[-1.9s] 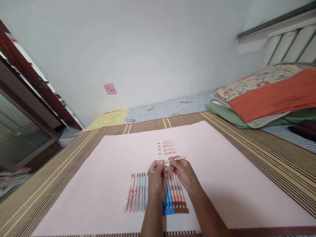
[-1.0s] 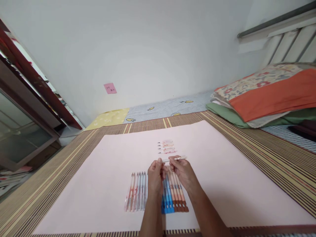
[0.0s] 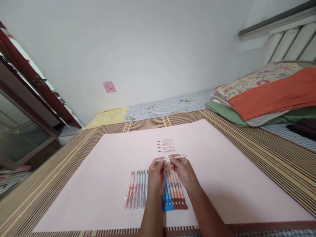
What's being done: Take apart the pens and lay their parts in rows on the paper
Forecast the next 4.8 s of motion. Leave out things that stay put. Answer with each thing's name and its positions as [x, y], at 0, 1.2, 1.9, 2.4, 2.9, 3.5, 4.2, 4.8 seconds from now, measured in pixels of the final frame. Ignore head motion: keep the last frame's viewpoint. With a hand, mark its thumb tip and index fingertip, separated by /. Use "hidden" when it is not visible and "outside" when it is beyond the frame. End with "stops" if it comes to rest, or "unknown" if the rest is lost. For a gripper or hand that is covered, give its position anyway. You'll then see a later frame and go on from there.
peach patterned pen barrel: [179, 157] [162, 169] [169, 179] [166, 178] [170, 179] [170, 179] [169, 182] [171, 180]
white pen refill: [167, 160] [159, 153] [167, 157] [172, 154] [165, 159] [167, 165] [169, 170] [169, 166]
translucent peach pen grip: [162, 161] [152, 157] [158, 159] [158, 158] [163, 157] [163, 160] [168, 162] [176, 147]
left hand: [164, 158]/[163, 158] [153, 157]/[152, 157] [161, 158]/[162, 160] [159, 157]/[159, 160] [164, 159]/[165, 158] [164, 158]/[165, 159] [165, 159]/[166, 168] [169, 160]/[169, 158]
right hand: [169, 156]/[170, 160] [158, 169]/[159, 169] [172, 156]/[173, 155] [183, 151]/[182, 151] [172, 157]/[174, 157] [170, 161]/[169, 156] [169, 163]/[167, 162] [179, 147]/[176, 148]

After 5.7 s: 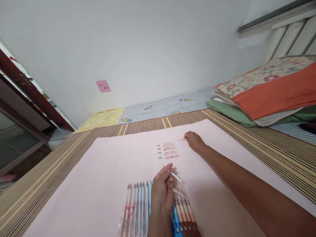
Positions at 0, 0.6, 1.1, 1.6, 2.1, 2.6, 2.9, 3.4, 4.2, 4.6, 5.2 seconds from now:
white pen refill: [174, 174] [173, 175] [169, 172] [185, 147] [182, 141] [183, 142] [181, 141] stops
right hand: [187, 138]/[185, 140] [189, 139]/[185, 138] [174, 179]/[173, 178] [191, 145]/[189, 147] [189, 140]/[187, 141] [193, 140]/[191, 140] [188, 140]/[184, 137] stops

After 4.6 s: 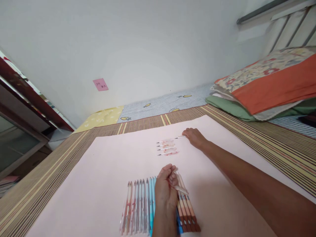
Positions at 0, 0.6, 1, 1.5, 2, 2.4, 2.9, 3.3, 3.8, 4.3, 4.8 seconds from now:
peach patterned pen barrel: [181, 190] [182, 189] [182, 190] [181, 188] [181, 188] [182, 189] [183, 189] [180, 187] [180, 182] [189, 140] [187, 139]
left hand: [172, 170]/[170, 167] [172, 169]/[171, 166] [172, 169]/[171, 166] [171, 169]/[170, 165] [171, 169]/[170, 166] [172, 169]/[171, 166] [172, 169]/[171, 166] [169, 167]/[167, 165] [153, 162]/[164, 160] [156, 162]/[163, 159] [159, 163]/[164, 161]
right hand: [186, 135]/[183, 136] [187, 135]/[183, 136] [188, 135]/[182, 134] [202, 135]/[195, 134] [196, 136]/[192, 136] [187, 137]/[182, 134] [185, 135]/[183, 137] [182, 142]/[180, 141] [178, 183]/[177, 184] [193, 140]/[193, 141] [190, 137]/[189, 139]

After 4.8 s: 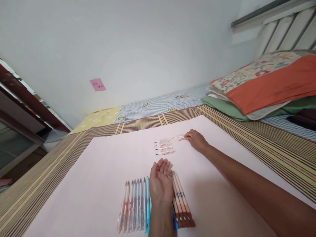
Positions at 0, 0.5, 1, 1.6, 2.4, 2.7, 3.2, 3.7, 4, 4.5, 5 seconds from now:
left hand: [156, 163]/[161, 160] [157, 163]/[163, 161] [159, 163]/[163, 161] [159, 163]/[164, 162] [161, 163]/[165, 162] [161, 163]/[165, 162] [161, 163]/[166, 162] [162, 164]/[166, 162] [162, 164]/[166, 162] [162, 163]/[167, 162] [164, 162]/[167, 162]
right hand: [186, 137]/[185, 139] [187, 136]/[186, 138] [189, 137]/[186, 139] [189, 136]/[186, 138] [189, 135]/[186, 136] [190, 135]/[189, 136] [188, 135]/[188, 136] [188, 136]/[180, 132] [183, 136]/[179, 136] [185, 136]/[179, 136] [185, 136]/[179, 133]

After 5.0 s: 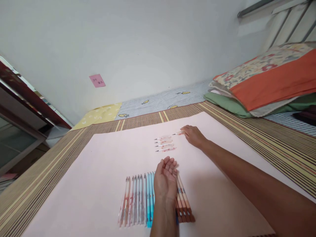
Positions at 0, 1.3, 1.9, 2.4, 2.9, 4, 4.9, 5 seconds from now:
pink patterned pen barrel: [121, 210] [121, 210] [121, 210] [123, 201] [103, 230] [185, 163] stops
translucent pink pen grip: [126, 185] [126, 185] [126, 185] [126, 181] [91, 205] [161, 167] [165, 166] [165, 165]
left hand: [164, 159]/[168, 159] outside [120, 197]/[118, 203] [123, 190]/[119, 191] [111, 206]/[106, 219] [172, 166]/[167, 160] [163, 159]/[168, 168] [160, 157]/[169, 166]

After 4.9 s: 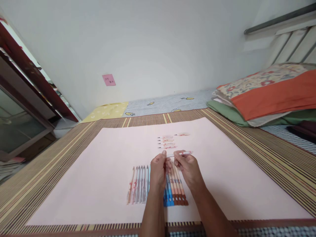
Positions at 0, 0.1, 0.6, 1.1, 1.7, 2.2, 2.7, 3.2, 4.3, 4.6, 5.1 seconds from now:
pink patterned pen barrel: [184, 153] [184, 153] [187, 153] [187, 154] [187, 154] [196, 155] [169, 164] [179, 178] [179, 177] [181, 178] [183, 181]
white pen refill: hidden hidden [173, 155] [173, 155] [173, 155] [169, 151] [161, 148] [177, 152] [170, 153] [172, 157] [173, 157]
translucent pink pen grip: [167, 157] [167, 157] [165, 155] [166, 156] [165, 156] [160, 155] [155, 155] [166, 156] [176, 156] stops
left hand: [166, 150]/[169, 160] [163, 149]/[170, 159] [169, 152]/[170, 154] [171, 154]/[169, 154] [170, 153]/[167, 156] [161, 152]/[161, 155] [152, 152]/[155, 154] [167, 152]/[167, 156] [173, 153]/[172, 153] [174, 152]/[173, 158] [181, 155]/[178, 159]
right hand: [174, 153]/[175, 158] [174, 153]/[176, 158] [177, 151]/[178, 156] [177, 151]/[178, 155] [178, 151]/[179, 154] [188, 148]/[187, 150] [161, 164]/[167, 165] [182, 148]/[182, 149] [179, 154]/[181, 160] [180, 156]/[178, 156] [182, 156]/[179, 155]

